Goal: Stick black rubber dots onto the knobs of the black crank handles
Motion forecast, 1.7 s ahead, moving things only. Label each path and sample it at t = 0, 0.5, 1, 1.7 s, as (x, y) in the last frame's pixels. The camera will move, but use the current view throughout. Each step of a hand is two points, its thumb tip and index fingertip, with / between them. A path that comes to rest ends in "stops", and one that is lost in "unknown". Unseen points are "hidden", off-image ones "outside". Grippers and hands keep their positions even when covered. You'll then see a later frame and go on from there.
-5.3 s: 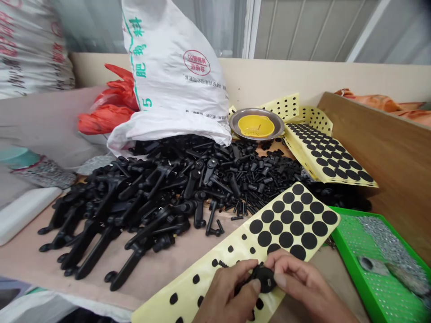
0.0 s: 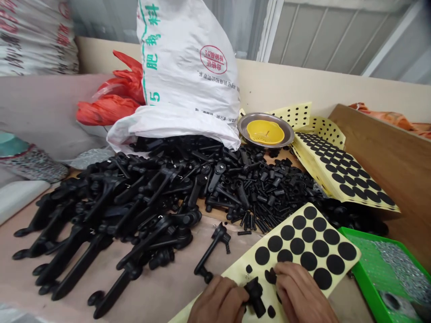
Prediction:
black rubber dot: (271, 276) (277, 288) (286, 305) (272, 307)

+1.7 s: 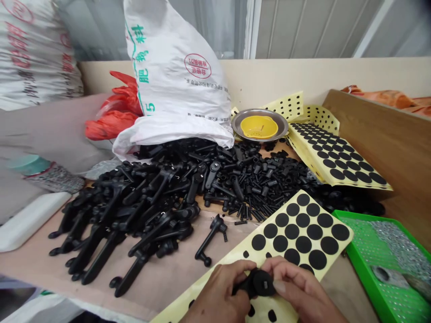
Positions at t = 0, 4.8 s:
black crank handle: (209, 239) (252, 290)
black rubber dot: (259, 242) (284, 301)
left hand: (243, 297)/(253, 267) (250, 318)/(263, 281)
right hand: (274, 283)/(279, 293) (305, 299)/(304, 312)

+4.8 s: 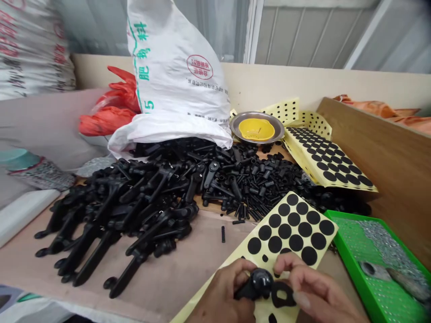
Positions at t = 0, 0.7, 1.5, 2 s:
black rubber dot: (282, 294) (270, 288) (268, 291) (264, 290)
left hand: (249, 314)/(261, 278) (251, 310)/(267, 282) (248, 313)/(262, 278) (258, 290)/(264, 291)
right hand: (302, 292)/(300, 304) (279, 282)/(275, 288) (275, 283)/(275, 291) (272, 281)/(277, 295)

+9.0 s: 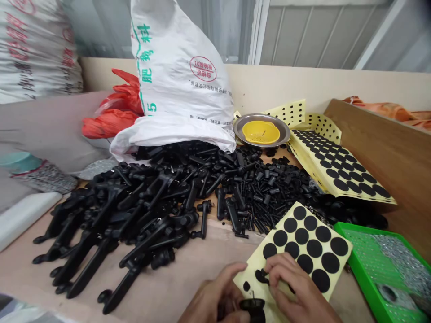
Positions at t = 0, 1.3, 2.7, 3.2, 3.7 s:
black crank handle: (242, 310) (252, 254) (221, 273) (221, 273) (234, 268)
black rubber dot: (262, 276) (269, 279) (265, 281) (273, 283) (275, 288)
left hand: (245, 316)/(242, 267) (256, 286)/(264, 244) (262, 306)/(270, 293) (251, 307)/(260, 309) (242, 279)/(246, 255)
right hand: (274, 284)/(277, 294) (277, 281)/(279, 292) (275, 285)/(278, 299) (285, 289)/(290, 298) (286, 291)/(288, 301)

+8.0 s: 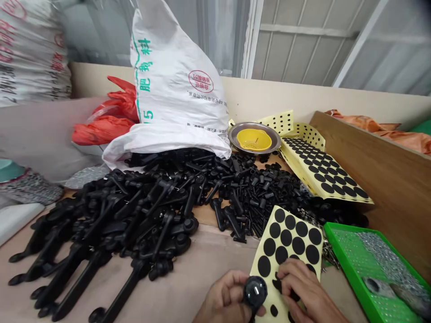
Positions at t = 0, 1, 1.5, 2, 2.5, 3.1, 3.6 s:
black crank handle: (253, 300) (257, 308) (252, 299) (251, 303) (250, 301) (250, 305) (248, 308)
black rubber dot: (278, 285) (271, 300) (270, 304) (268, 308) (263, 310) (263, 310) (263, 315)
left hand: (259, 303)/(252, 287) (257, 289)/(261, 280) (259, 311)/(269, 280) (255, 312)/(268, 285) (251, 307)/(266, 292) (250, 313)/(261, 282) (257, 315)/(266, 296)
right hand: (287, 293)/(286, 304) (280, 302)/(280, 304) (285, 305)/(285, 307) (281, 308)/(283, 315) (276, 315)/(276, 316) (271, 306)/(275, 313) (268, 304)/(268, 311)

